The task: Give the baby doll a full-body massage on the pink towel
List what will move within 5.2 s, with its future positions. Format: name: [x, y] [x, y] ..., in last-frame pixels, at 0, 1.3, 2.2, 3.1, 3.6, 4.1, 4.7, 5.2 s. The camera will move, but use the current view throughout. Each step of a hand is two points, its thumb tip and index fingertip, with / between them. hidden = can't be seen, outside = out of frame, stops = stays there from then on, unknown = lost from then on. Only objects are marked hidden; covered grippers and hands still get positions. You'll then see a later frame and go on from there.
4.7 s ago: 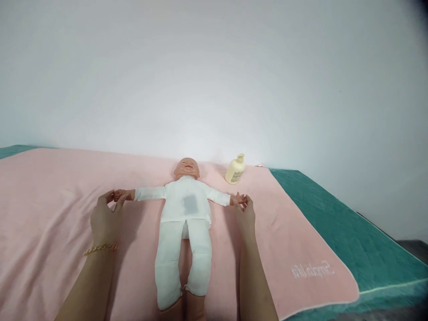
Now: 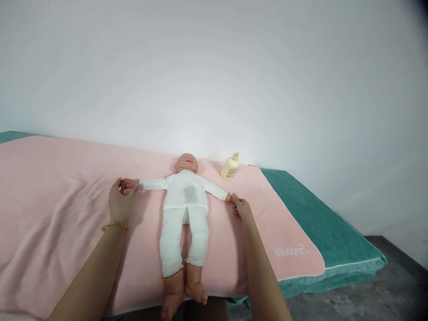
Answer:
right hand: [234, 195]/[234, 201] [210, 162]/[208, 164] [219, 172]/[223, 164] [224, 210]/[225, 200] [227, 169]/[223, 168] unknown

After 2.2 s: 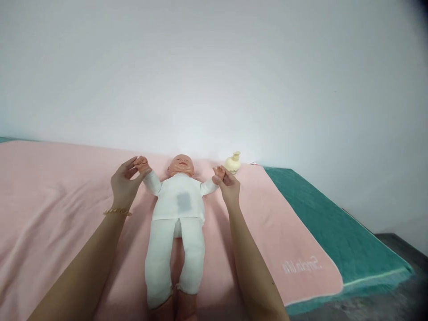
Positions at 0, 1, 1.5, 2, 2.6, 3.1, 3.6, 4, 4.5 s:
left hand: [149, 170]/[138, 158] [134, 224]/[130, 211] [140, 166]/[135, 162] [164, 164]/[165, 167] [162, 159]/[160, 158] [142, 184]/[132, 171] [142, 236]/[146, 226] [136, 218]/[124, 201] [142, 159]/[140, 155]
right hand: [216, 176]/[221, 166] [222, 221]/[223, 208] [225, 172]/[221, 170] unknown

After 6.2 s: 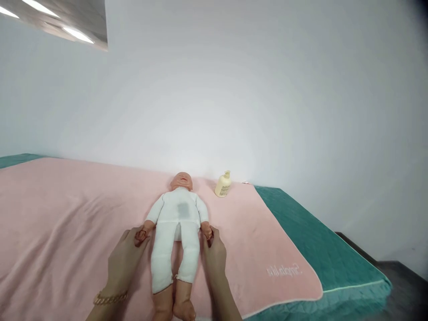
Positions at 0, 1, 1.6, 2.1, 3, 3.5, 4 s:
right hand: [206, 233]/[205, 231] [211, 179]/[211, 177] [200, 181]/[197, 184] [206, 179]/[208, 177] [203, 229]/[206, 219] [212, 219]/[214, 216] [225, 201]/[224, 204]

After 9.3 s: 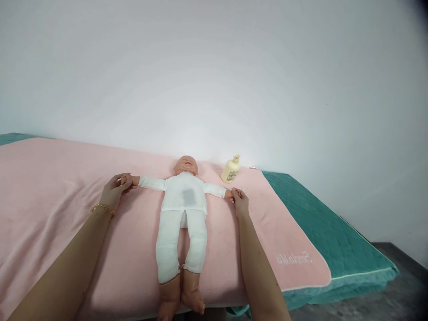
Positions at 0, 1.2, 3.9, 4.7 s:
left hand: [134, 181]/[130, 176] [132, 182]/[129, 178] [127, 189]/[113, 183] [169, 300]/[162, 267]

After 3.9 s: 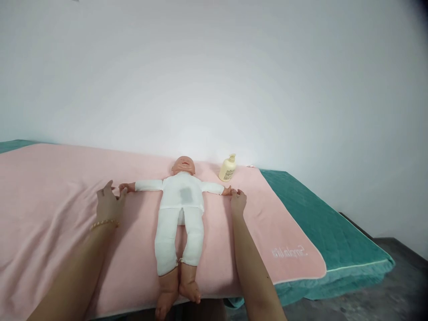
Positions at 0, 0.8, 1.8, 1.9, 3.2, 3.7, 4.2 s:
left hand: [126, 189]/[113, 184] [167, 292]/[160, 262] [141, 276]/[128, 258] [151, 266]/[137, 249] [157, 268]/[145, 248] unknown

